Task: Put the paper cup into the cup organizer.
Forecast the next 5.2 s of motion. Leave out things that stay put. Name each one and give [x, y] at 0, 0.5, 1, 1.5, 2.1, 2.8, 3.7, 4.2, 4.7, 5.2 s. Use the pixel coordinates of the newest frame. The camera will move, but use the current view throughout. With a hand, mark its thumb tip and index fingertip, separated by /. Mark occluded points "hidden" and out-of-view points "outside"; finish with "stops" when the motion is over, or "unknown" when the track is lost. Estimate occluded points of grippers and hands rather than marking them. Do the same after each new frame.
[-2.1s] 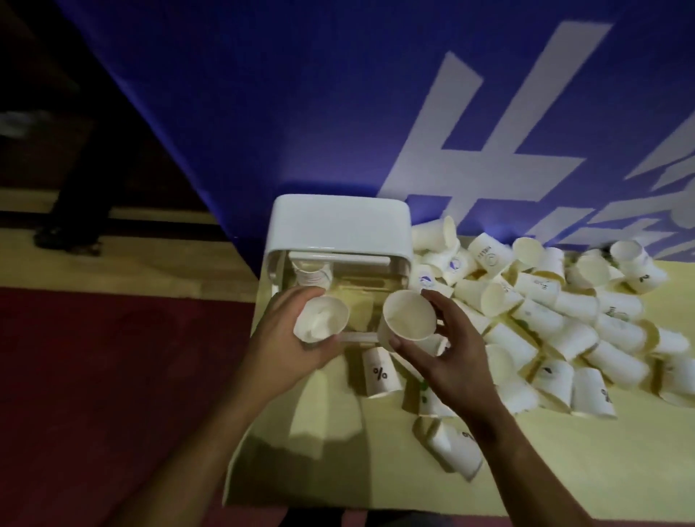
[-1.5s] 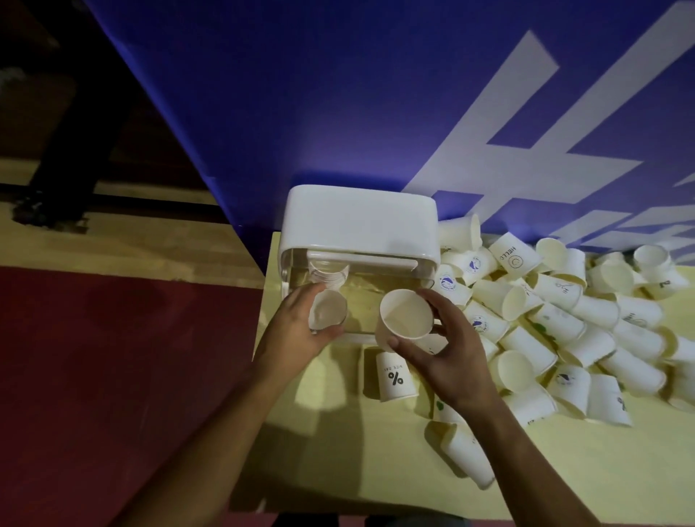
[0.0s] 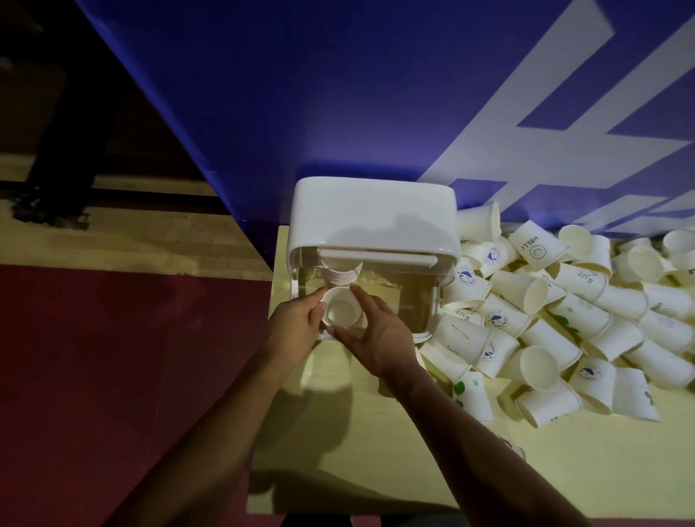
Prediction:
white paper cup: [341, 309] [335, 310] [317, 309] [317, 309] [317, 309] [317, 309] hidden hidden hidden hidden
white paper cup: [640, 264] [640, 264] [640, 264] [640, 264] [654, 261] [668, 264] [352, 339] [337, 309] [339, 307] hidden
white paper cup: outside outside outside outside outside outside [457, 324] [436, 313] [397, 308] [340, 307]
left hand: [321, 303]/[330, 282] [319, 307]/[323, 291] [499, 294]/[494, 272] [683, 281]/[687, 241] [660, 273]/[677, 242] outside/[674, 234] [378, 369]/[357, 309] [357, 327]/[333, 285] [361, 331]/[340, 280] [316, 305]/[319, 282]
right hand: [331, 325]/[356, 281] [329, 331]/[353, 282] [520, 307]/[531, 274] outside outside outside [450, 354]/[470, 296] [427, 340]/[443, 284] [384, 338]/[407, 289] [322, 331]/[348, 283]

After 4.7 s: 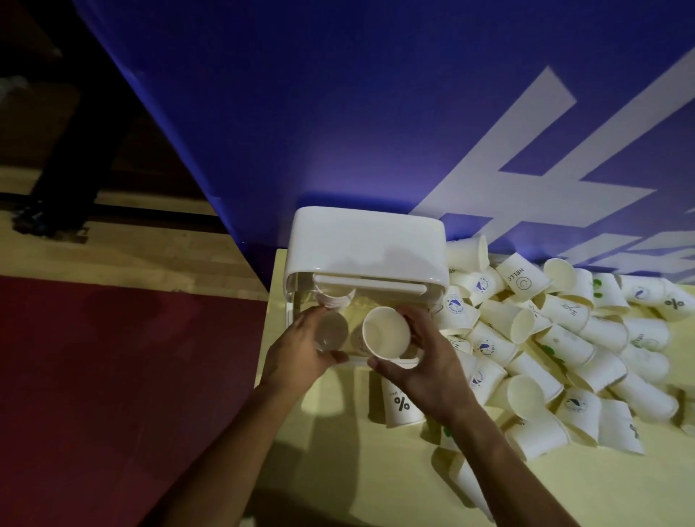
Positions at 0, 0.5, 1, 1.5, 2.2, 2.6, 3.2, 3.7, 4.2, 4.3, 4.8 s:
white paper cup: [383, 334] [330, 331] [328, 331] [327, 329] [327, 329] [327, 329] [327, 329] [327, 329] [327, 329] [327, 329] hidden
white paper cup: [467, 254] [467, 254] [467, 254] [467, 254] [474, 262] [453, 256] [547, 270] [648, 329] [637, 330] [606, 323] [382, 343]
white paper cup: [689, 410] [689, 410] [689, 410] [689, 410] [689, 410] [689, 410] [682, 402] outside outside [677, 348] [465, 337]
left hand: [350, 354]/[331, 304] [307, 328]/[311, 306] [306, 330]/[315, 316] [310, 331]/[310, 310] [493, 284]/[489, 236] [469, 281]/[472, 245] [583, 296]/[577, 260] outside/[680, 313] outside/[661, 310] [677, 353]/[631, 301] [422, 374]/[384, 313]
right hand: [370, 362]/[393, 315] [311, 354]/[338, 308] [314, 350]/[335, 308] [327, 354]/[353, 307] [614, 401]/[617, 379] outside [685, 407]/outside outside outside outside [456, 363]/[482, 311]

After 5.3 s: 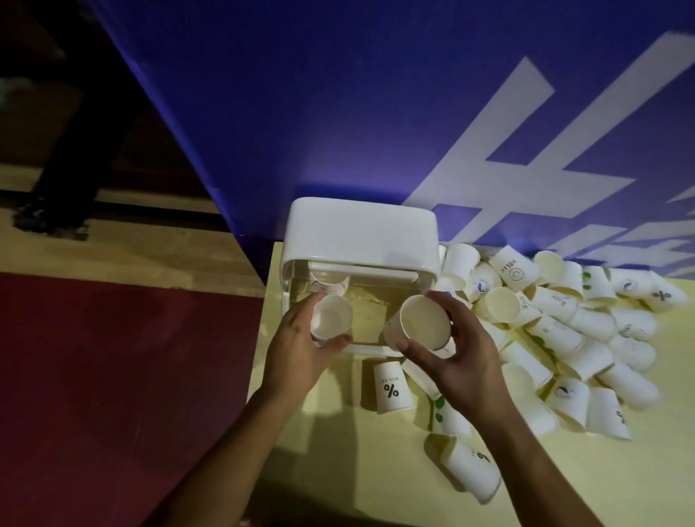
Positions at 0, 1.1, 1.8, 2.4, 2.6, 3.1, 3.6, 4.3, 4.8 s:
white paper cup: [419, 325] [328, 319] [316, 319] [316, 319] [316, 319] [316, 319] [316, 319] hidden hidden
white paper cup: [498, 305] [498, 305] [498, 305] [503, 305] [522, 297] [522, 295] [498, 315] [322, 317] [327, 316]
white paper cup with HELLO print: [514, 268] [514, 268] [514, 268] [514, 268] [514, 268] [520, 267] [566, 300] [395, 316] [385, 316]
left hand: [352, 338]/[325, 295] [308, 314]/[316, 299] [460, 312]/[456, 288] [515, 327]/[505, 290] [545, 316]/[519, 272] [556, 313]/[515, 265] [537, 339]/[493, 287] [338, 342]/[316, 294] [343, 338]/[321, 292]
right hand: [399, 343]/[426, 297] [315, 338]/[341, 299] [479, 329]/[495, 297] [655, 380]/[657, 356] [621, 340]/[627, 318] [521, 291]/[543, 271] [558, 316]/[585, 277] [382, 335]/[404, 290] [368, 332]/[395, 289]

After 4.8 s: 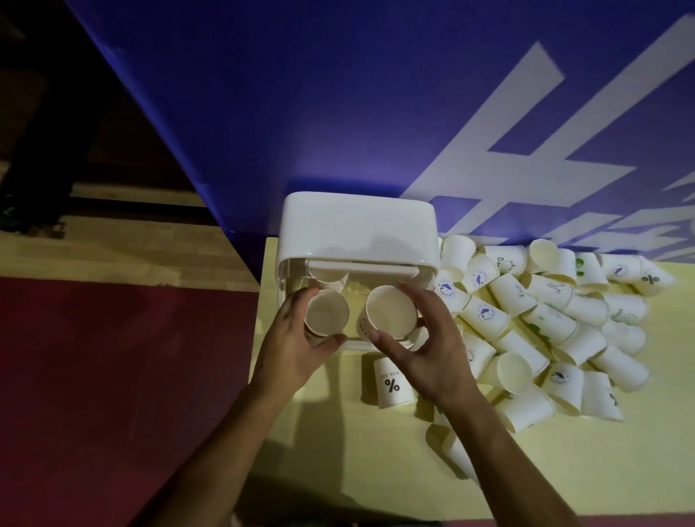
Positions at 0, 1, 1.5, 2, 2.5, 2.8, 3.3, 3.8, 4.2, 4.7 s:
white paper cup with HELLO print: [388, 314] [325, 315] stops
white paper cup with line drawing: [513, 294] [513, 294] [513, 294] [513, 294] [513, 294] [520, 306] [566, 282] [564, 285] [526, 301] [486, 302]
white paper cup with line drawing: [549, 291] [549, 291] [549, 291] [549, 291] [549, 291] [549, 291] [549, 291] [549, 291] [534, 296] [558, 290]
left hand: [344, 337]/[319, 290] [304, 307]/[313, 291] [305, 317]/[312, 292] [501, 317]/[505, 286] [516, 305]/[537, 294] [518, 310]/[532, 292] [595, 306]/[568, 259] [597, 302]/[565, 261] [556, 321]/[527, 279] [515, 329]/[486, 277]
right hand: [372, 331]/[397, 286] [306, 337]/[333, 295] [315, 334]/[341, 289] [523, 336]/[532, 309] [653, 374]/[649, 353] [649, 358]/[648, 341] [563, 307]/[573, 274] [546, 313]/[552, 272] [541, 319]/[549, 280] [551, 314]/[576, 264]

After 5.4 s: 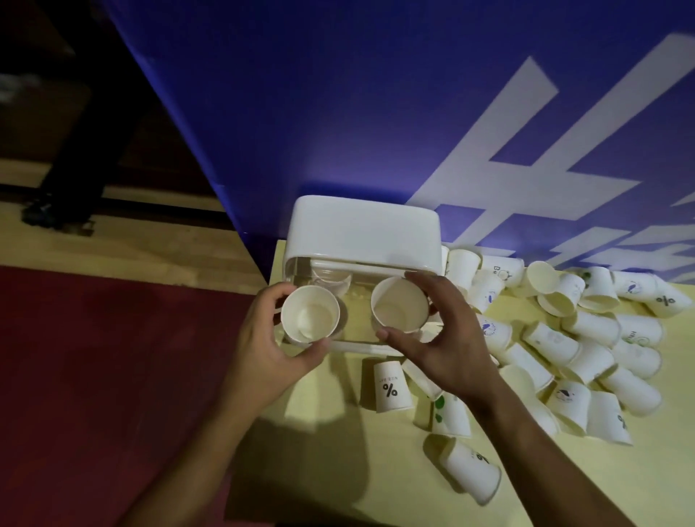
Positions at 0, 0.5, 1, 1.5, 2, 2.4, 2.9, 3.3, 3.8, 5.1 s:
white paper cup with line drawing: [309, 315] [325, 315] [323, 315] hidden hidden hidden hidden hidden hidden hidden
white paper cup with line drawing: [399, 306] [406, 318] [356, 307] [331, 313] [322, 314] [322, 314] [322, 314] [322, 314] [322, 314] hidden
white paper cup with small text: [439, 357] [439, 357] [439, 357] [439, 357] [439, 357] [439, 357] [488, 356] [506, 356] [448, 348] [328, 316]
white paper cup: [516, 381] [516, 381] [516, 381] [516, 381] [516, 381] [516, 381] [516, 381] [510, 385] [534, 351] [379, 318]
left hand: [328, 342]/[296, 290] [342, 337]/[322, 294] [325, 339]/[308, 288] [307, 307]/[315, 294] [305, 314]/[302, 292] [459, 371]/[475, 331] [504, 382]/[495, 330] [535, 379]/[506, 331] [480, 369]/[445, 320] [340, 341]/[319, 288]
right hand: [381, 331]/[405, 278] [385, 339]/[412, 290] [336, 329]/[369, 282] [307, 334]/[336, 291] [325, 335]/[350, 296] [515, 352]/[516, 337] [553, 411]/[567, 372] [510, 416]/[515, 368] [526, 374]/[542, 323] [354, 341]/[390, 294]

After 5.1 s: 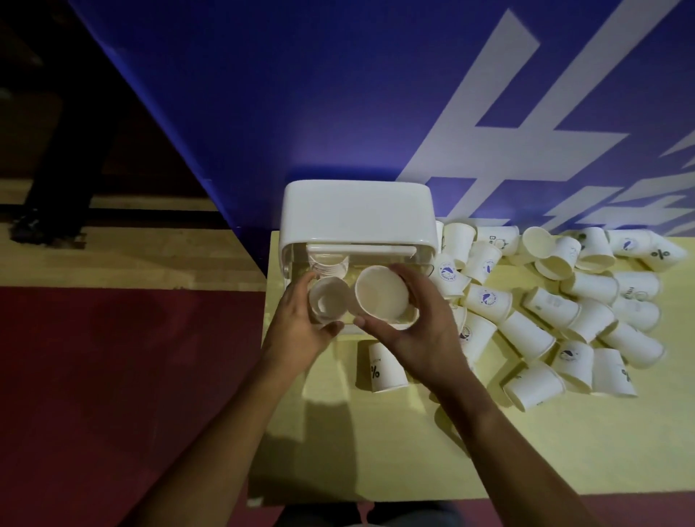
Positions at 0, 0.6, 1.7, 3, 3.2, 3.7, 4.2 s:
white paper cup: [380, 294] [330, 294] stops
white paper cup with blue logo: [475, 337] [475, 337] hidden [564, 287] [549, 284] [446, 309] [392, 296]
white paper cup: [633, 343] [633, 343] [633, 343] [627, 340] [656, 341] [604, 298] [478, 308]
left hand: [344, 323]/[317, 273] [309, 287]/[317, 271] [438, 320]/[452, 290] [610, 307]/[589, 268] [588, 305]/[571, 264] [485, 326]/[457, 289] [417, 311]/[389, 276]
right hand: [358, 319]/[389, 270] [312, 319]/[340, 268] [467, 326]/[475, 306] [626, 363]/[641, 337] [656, 363]/[681, 339] [611, 318]/[623, 269] [474, 329]/[493, 285]

